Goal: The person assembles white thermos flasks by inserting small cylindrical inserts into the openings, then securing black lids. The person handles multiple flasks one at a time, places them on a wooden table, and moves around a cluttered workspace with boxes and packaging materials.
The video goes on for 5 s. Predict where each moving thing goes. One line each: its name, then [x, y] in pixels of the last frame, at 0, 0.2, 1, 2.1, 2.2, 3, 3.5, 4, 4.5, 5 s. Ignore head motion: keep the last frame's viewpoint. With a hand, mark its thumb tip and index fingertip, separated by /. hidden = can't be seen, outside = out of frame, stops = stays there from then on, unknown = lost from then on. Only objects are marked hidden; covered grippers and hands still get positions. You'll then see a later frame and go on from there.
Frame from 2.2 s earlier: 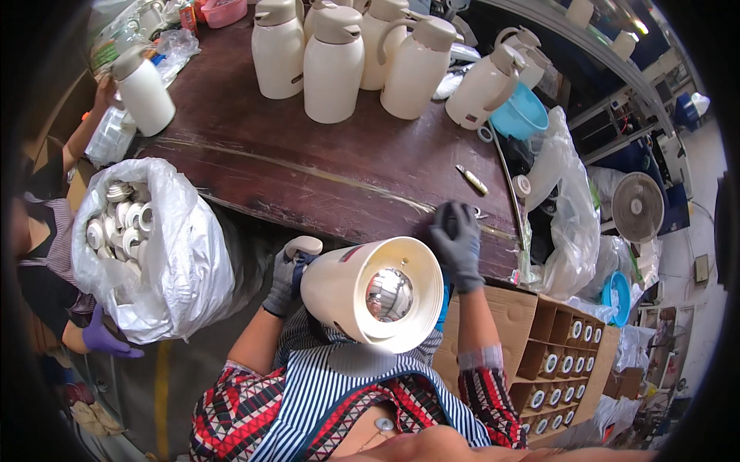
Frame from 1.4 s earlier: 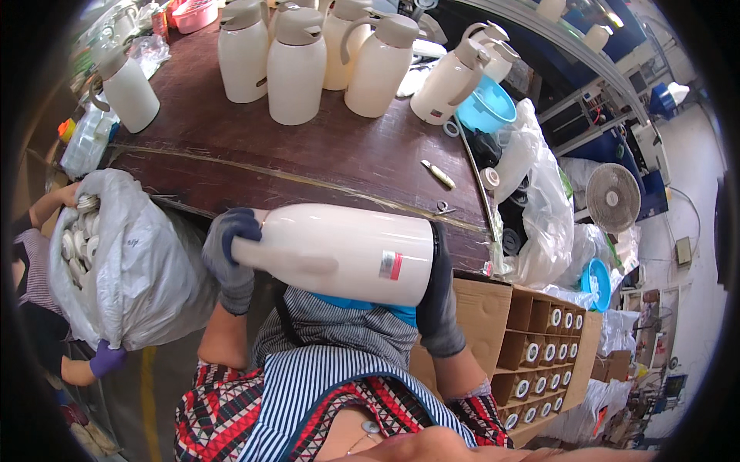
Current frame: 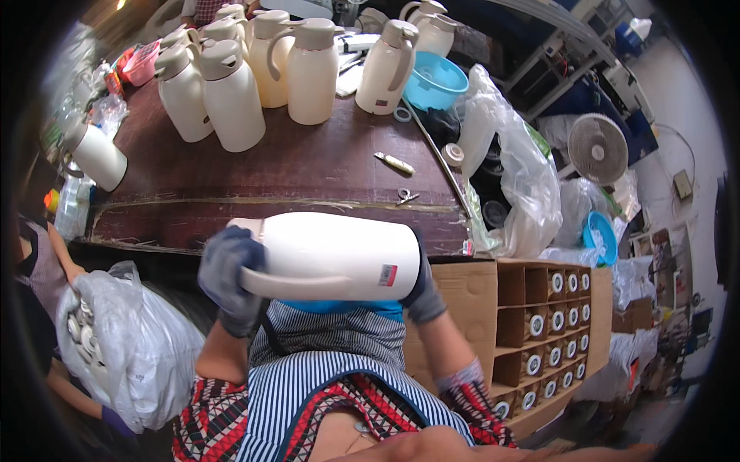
white thermos flask with liner: [326, 256] [333, 275] [347, 305] [339, 312] [340, 307] [334, 277] [336, 288] [326, 307] [317, 313] [335, 309]
black round base lid: [417, 260] [422, 284] [414, 310] [397, 321] [401, 309] [392, 247] [398, 261] [400, 278] [402, 290] [404, 300]
left hand: [251, 249]/[246, 246] [254, 248]/[249, 247] [284, 266]/[279, 274] [278, 273]/[279, 281] [280, 275]/[279, 284] [279, 283]/[275, 274] [278, 282]/[273, 278] [292, 283]/[279, 275] [298, 285]/[283, 279] [283, 289]/[273, 280]
right hand: [385, 266]/[398, 224] [442, 271]/[424, 232] [430, 304]/[418, 267] [395, 359]/[377, 304] [408, 316]/[396, 270] [402, 264]/[389, 222] [391, 298]/[386, 242] [369, 319]/[372, 274] [341, 338]/[351, 285] [383, 247]/[386, 221]

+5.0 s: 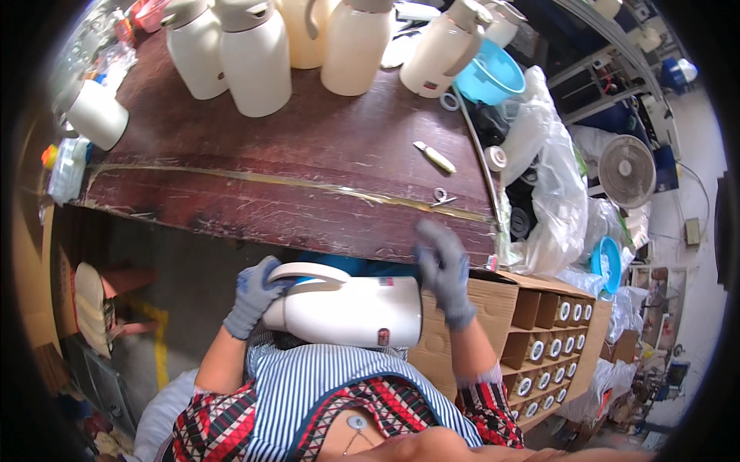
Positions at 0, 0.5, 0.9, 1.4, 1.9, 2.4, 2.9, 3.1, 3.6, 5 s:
white thermos flask with liner: [345, 310] [308, 284] [314, 293] [313, 290] [365, 320] [365, 327] [369, 308] [366, 291] [396, 274] [374, 300]
black round base lid: [419, 312] [370, 272] [381, 290] [381, 287] [428, 325] [403, 311] [402, 279] [404, 269] [405, 267] [403, 284]
small metal ring key tool: [442, 198] [416, 243] [386, 291] [409, 257] [427, 230] stops
left hand: [291, 281]/[281, 269] [250, 262]/[247, 264] [254, 261]/[253, 261] [252, 261]/[250, 259] [315, 278]/[312, 260] [369, 279]/[379, 269] [379, 282]/[405, 249] [384, 272]/[412, 249] [422, 260]/[441, 272] [386, 242]/[404, 250]
right hand: [410, 256]/[418, 227] [423, 274]/[417, 259] [394, 303]/[388, 287] [426, 259]/[425, 246] [422, 361]/[403, 293] [416, 325]/[411, 299] [423, 350]/[391, 306] [412, 359]/[372, 319] [361, 368]/[315, 325] [440, 245]/[433, 217]

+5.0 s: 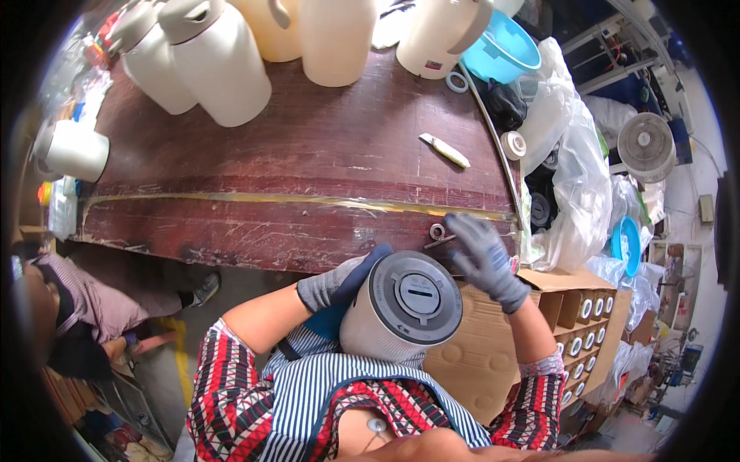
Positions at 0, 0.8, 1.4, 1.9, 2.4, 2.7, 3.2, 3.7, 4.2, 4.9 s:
white thermos flask with liner: [384, 318] [385, 350] [394, 362] [410, 382] [169, 198] [134, 171] [92, 139] stops
black round base lid: [415, 297] [432, 342] [445, 372] hidden hidden hidden hidden hidden hidden hidden
small metal ring key tool: [438, 236] [435, 371] [494, 358] [439, 302] [371, 233] [390, 234] [414, 221] [438, 208] stops
empty white thermos shell: [338, 35] [338, 35] [338, 35] [338, 35] [338, 35] [338, 35] [338, 35] [338, 84] [348, 198] [339, 177]
divided cardboard box of inserts: [555, 335] [555, 335] [555, 335] [555, 335] [555, 335] [555, 335] [555, 335] [555, 335] [538, 365] [541, 361]
left hand: [393, 252]/[414, 257] [394, 313]/[414, 297] [361, 339]/[384, 305] [358, 337]/[372, 306] [201, 169]/[203, 168] [142, 131]/[145, 127] outside [256, 51]/outside [241, 174]/[273, 150] [238, 165]/[263, 153]
right hand: [454, 252]/[444, 222] [443, 380]/[443, 371] [498, 353]/[494, 343] [460, 329]/[447, 316] [378, 231]/[374, 236] [395, 223]/[389, 227] [410, 194]/[415, 191] [438, 329]/[469, 310] [495, 371]/[506, 377] [499, 370]/[509, 377]

